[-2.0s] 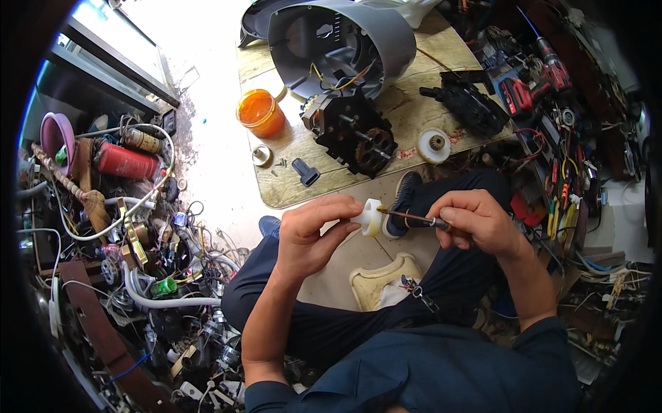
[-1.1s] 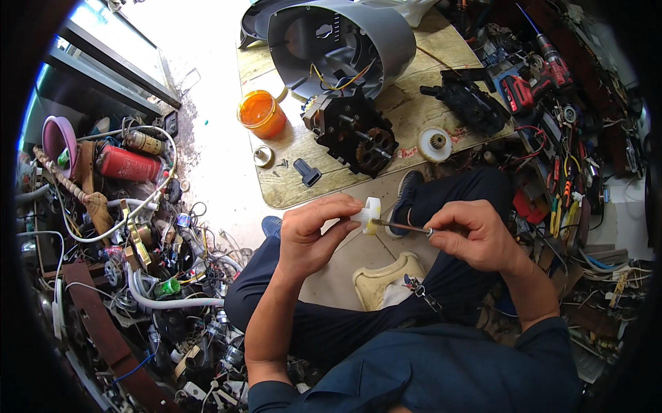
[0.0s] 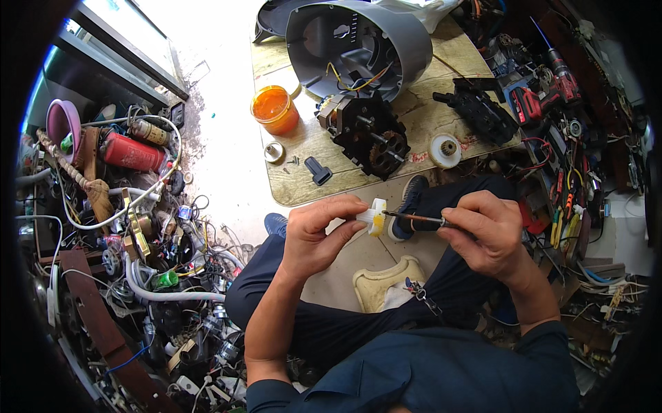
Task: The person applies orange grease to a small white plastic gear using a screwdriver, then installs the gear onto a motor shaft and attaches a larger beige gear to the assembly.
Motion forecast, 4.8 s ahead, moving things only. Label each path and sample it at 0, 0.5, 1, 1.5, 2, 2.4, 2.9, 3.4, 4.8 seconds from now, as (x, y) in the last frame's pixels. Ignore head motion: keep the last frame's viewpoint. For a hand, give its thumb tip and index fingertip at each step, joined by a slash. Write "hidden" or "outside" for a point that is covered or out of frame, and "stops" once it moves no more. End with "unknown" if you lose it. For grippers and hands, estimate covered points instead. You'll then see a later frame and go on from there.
small white plastic gear: (375, 217) (377, 217) (378, 216) (378, 216) (378, 215) (380, 215) (370, 245) (262, 289) (272, 262)
thin metal screwdriver: (419, 218) (420, 216) (420, 217) (421, 217) (421, 217) (419, 212) (292, 17) (170, 160) (242, 87)
right hand: (444, 231)/(447, 213) (447, 229)/(449, 213) (448, 231)/(450, 214) (447, 230)/(451, 214) (447, 230)/(450, 214) (442, 227)/(447, 209) (294, 109)/(272, 0) (178, 162)/(189, 152) (250, 74)/(248, 77)

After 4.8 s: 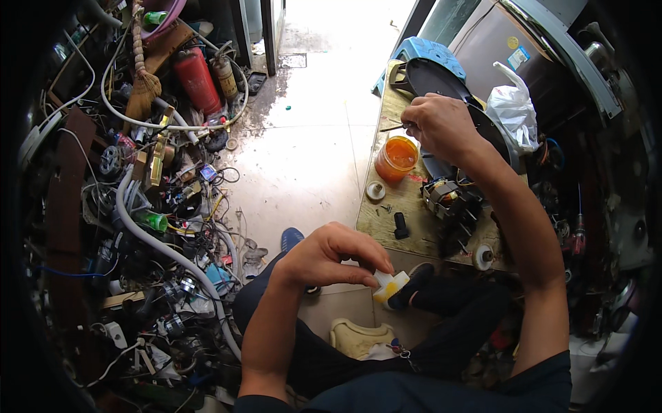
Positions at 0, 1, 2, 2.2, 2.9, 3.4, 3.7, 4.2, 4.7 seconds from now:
small white plastic gear: (390, 286) (392, 270) (392, 258) (385, 224) (363, 149) (362, 141) stops
thin metal screwdriver: (400, 127) (417, 137) (404, 144) (405, 145) (402, 151) (405, 151) (407, 153) (422, 141) (409, 151)
left hand: (372, 287)/(384, 271) (375, 271)/(387, 255) (374, 259)/(385, 240) (368, 229)/(374, 210) (356, 151)/(356, 148) (355, 144)/(354, 141) stops
right hand: (416, 124)/(410, 124) (431, 140)/(435, 136) (414, 150)/(416, 147) (415, 150)/(416, 147) (413, 159)/(413, 154) (414, 155)/(413, 151) (415, 154)/(416, 157) (434, 147)/(432, 147) (415, 154)/(417, 149)

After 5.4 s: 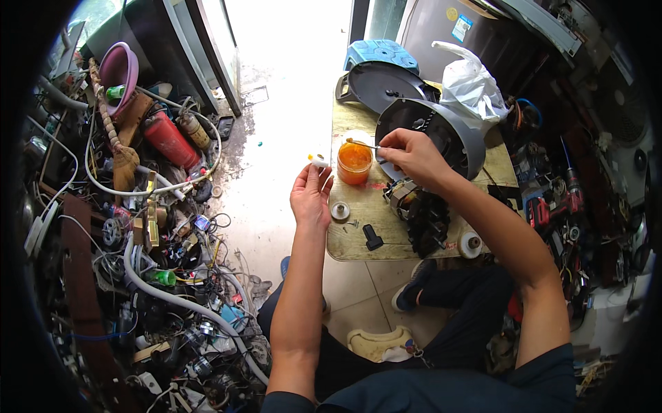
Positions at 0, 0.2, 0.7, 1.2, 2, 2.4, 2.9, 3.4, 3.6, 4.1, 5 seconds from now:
small white plastic gear: (319, 160) (327, 162) (360, 195) (362, 196) (368, 203) stops
thin metal screwdriver: (369, 146) (385, 153) (389, 196) (392, 199) (393, 224) (397, 206) (395, 224) (398, 212) (396, 221) (396, 224) (401, 202)
left hand: (311, 166)/(313, 164) (318, 169)/(317, 165) (351, 198)/(351, 190) (353, 201)/(353, 192) (357, 199)/(358, 200) (359, 201)/(360, 204) (359, 200)/(360, 205) (362, 199)/(363, 207) (360, 199)/(361, 207) (359, 198)/(361, 206) (358, 199)/(360, 202)
right hand: (381, 151)/(382, 150) (407, 165)/(403, 159) (421, 218)/(413, 202) (425, 216)/(416, 202) (425, 233)/(417, 226) (427, 221)/(420, 213) (426, 232)/(419, 227) (430, 223)/(421, 217) (429, 232)/(419, 225) (425, 236)/(418, 227) (428, 225)/(422, 211)

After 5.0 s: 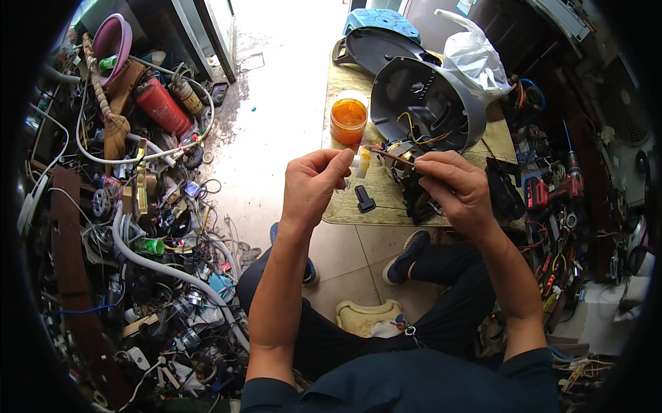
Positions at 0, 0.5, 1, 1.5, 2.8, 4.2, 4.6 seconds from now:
small white plastic gear: (361, 162) (362, 159) (364, 161) (362, 166) (361, 167) (346, 155) (316, 140)
thin metal screwdriver: (395, 158) (393, 155) (396, 169) (391, 172) (389, 178) (380, 180) (372, 122)
left hand: (350, 153)/(351, 158) (350, 155)/(351, 155) (353, 158)/(354, 155) (352, 153)/(352, 166) (351, 148)/(351, 168) (329, 144)/(336, 163) (306, 143)/(306, 140)
right hand: (424, 185)/(418, 168) (424, 177)/(416, 160) (427, 190)/(417, 174) (426, 190)/(417, 174) (420, 198)/(411, 183) (409, 201)/(405, 185) (389, 121)/(386, 118)

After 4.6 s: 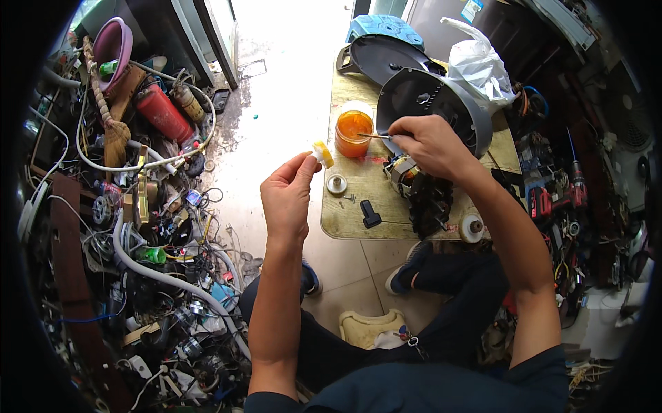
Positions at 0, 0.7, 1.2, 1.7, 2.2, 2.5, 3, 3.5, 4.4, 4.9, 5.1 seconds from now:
small white plastic gear: (322, 155) (326, 146) (330, 145) (315, 143) (340, 168) (348, 172) (351, 175) (359, 183) (366, 193) stops
thin metal screwdriver: (379, 136) (358, 127) (358, 132) (377, 124) (390, 161) (387, 170) (388, 174) (392, 181) (400, 183) (398, 208) (399, 194)
left hand: (311, 158)/(312, 154) (324, 151)/(317, 147) (328, 149)/(321, 145) (311, 151)/(308, 144) (329, 179)/(328, 162) (335, 183)/(336, 166) (338, 186)/(339, 169) (345, 190)/(346, 181) (350, 198)/(353, 192) stops
right hand: (397, 136)/(393, 132) (372, 124)/(366, 125) (370, 127)/(364, 133) (404, 130)/(392, 127) (427, 180)/(417, 165) (426, 189)/(416, 175) (428, 196)/(419, 183) (428, 195)/(419, 184) (437, 202)/(429, 188) (431, 215)/(424, 205) (431, 213)/(424, 203)

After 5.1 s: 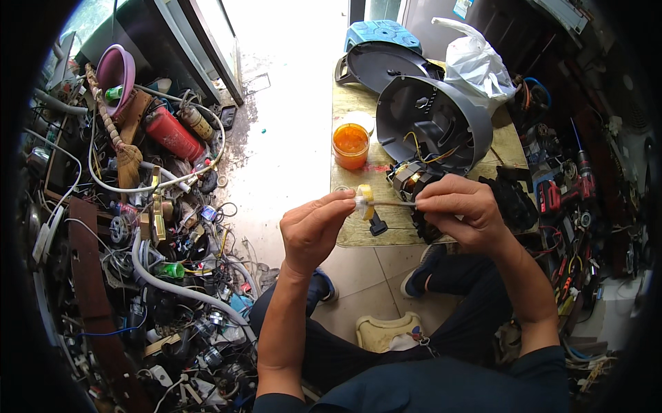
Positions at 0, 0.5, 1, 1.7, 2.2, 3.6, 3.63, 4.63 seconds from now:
small white plastic gear: (364, 201) (362, 200) (370, 206) (368, 207) (366, 200) (368, 202) (369, 202) (320, 180)
thin metal screwdriver: (396, 203) (396, 215) (398, 204) (411, 186) (400, 193) (399, 198) (396, 201) (365, 138)
left hand: (351, 208)/(351, 199) (348, 206)/(348, 200) (350, 214)/(356, 213) (349, 214)/(357, 212) (355, 210)/(352, 195) (358, 210)/(355, 195) (358, 209)/(355, 194) (310, 189)/(305, 179)
right hand: (429, 220)/(420, 211) (431, 220)/(421, 212) (435, 203)/(420, 198) (444, 196)/(430, 189) (437, 211)/(430, 199) (435, 213)/(427, 204) (433, 214)/(424, 205) (378, 131)/(377, 131)

